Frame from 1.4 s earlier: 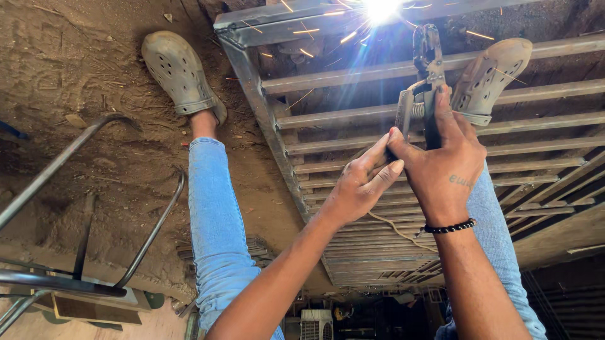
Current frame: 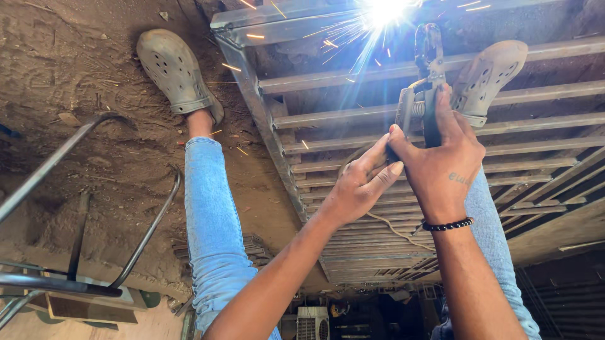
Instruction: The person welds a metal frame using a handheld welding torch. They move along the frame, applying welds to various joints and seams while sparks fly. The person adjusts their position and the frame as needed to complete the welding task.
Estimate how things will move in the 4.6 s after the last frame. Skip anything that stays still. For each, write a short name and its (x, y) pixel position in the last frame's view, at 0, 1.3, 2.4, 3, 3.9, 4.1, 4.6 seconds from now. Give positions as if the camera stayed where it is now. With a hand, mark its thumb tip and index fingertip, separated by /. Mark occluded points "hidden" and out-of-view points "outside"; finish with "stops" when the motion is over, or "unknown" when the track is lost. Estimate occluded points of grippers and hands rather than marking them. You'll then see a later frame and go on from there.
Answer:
welding torch (electrode holder with cable): (424, 98) (427, 94) (428, 90) (566, 119) outside outside outside
left hand: (397, 167)/(388, 133) (398, 165)/(391, 132) (398, 166)/(393, 131) (438, 228)/(465, 171) outside outside outside
right hand: (395, 128)/(444, 84) (398, 124)/(448, 81) (399, 120)/(450, 77) (556, 127)/(604, 86) outside outside outside

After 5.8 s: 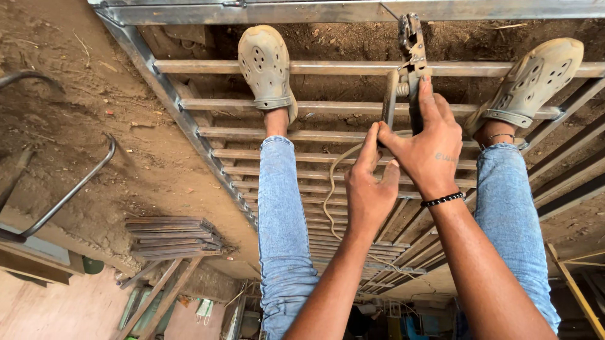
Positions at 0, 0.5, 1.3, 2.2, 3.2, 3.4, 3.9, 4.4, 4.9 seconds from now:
welding torch (electrode holder with cable): (409, 83) (409, 84) (413, 84) (415, 81) (416, 82) (416, 82) (416, 81) (416, 79) (421, 79)
left hand: (393, 164)/(373, 124) (396, 164)/(375, 120) (403, 166)/(378, 120) (406, 163)/(380, 118) (410, 165)/(378, 120) (412, 166)/(378, 121) (413, 164)/(379, 118) stops
right hand: (381, 126)/(426, 76) (381, 125)/(426, 77) (386, 123)/(433, 70) (387, 120)/(436, 66) (389, 119)/(436, 63) (389, 120)/(435, 63) (391, 119)/(436, 63) (389, 117)/(436, 63) (394, 117)/(442, 55)

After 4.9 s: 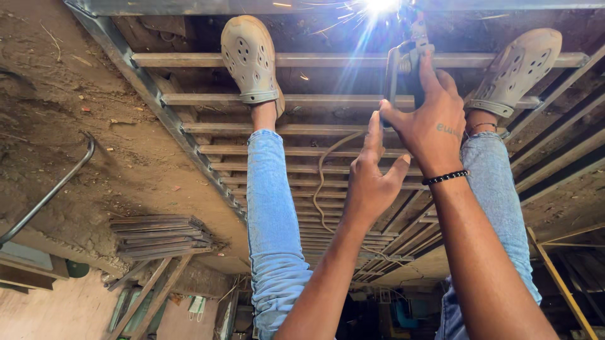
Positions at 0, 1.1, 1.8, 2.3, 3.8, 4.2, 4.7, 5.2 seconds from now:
welding torch (electrode holder with cable): (409, 69) outside outside outside outside stops
left hand: (406, 157)/(372, 110) (512, 283)/(524, 256) outside outside outside/(577, 119) outside/(571, 119) stops
right hand: (383, 108)/(430, 45) outside outside outside (576, 103)/outside (572, 104)/outside stops

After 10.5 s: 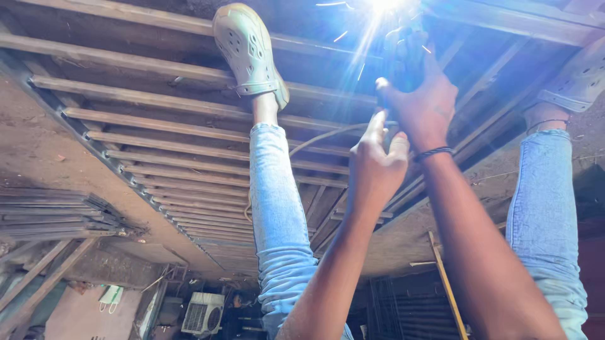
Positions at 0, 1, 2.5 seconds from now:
welding torch (electrode holder with cable): (405, 57) (498, 108) outside
left hand: (400, 134)/(381, 108) (457, 161)/(443, 135) (431, 150)/(428, 121)
right hand: (382, 88)/(421, 51) (502, 124)/(483, 119) outside

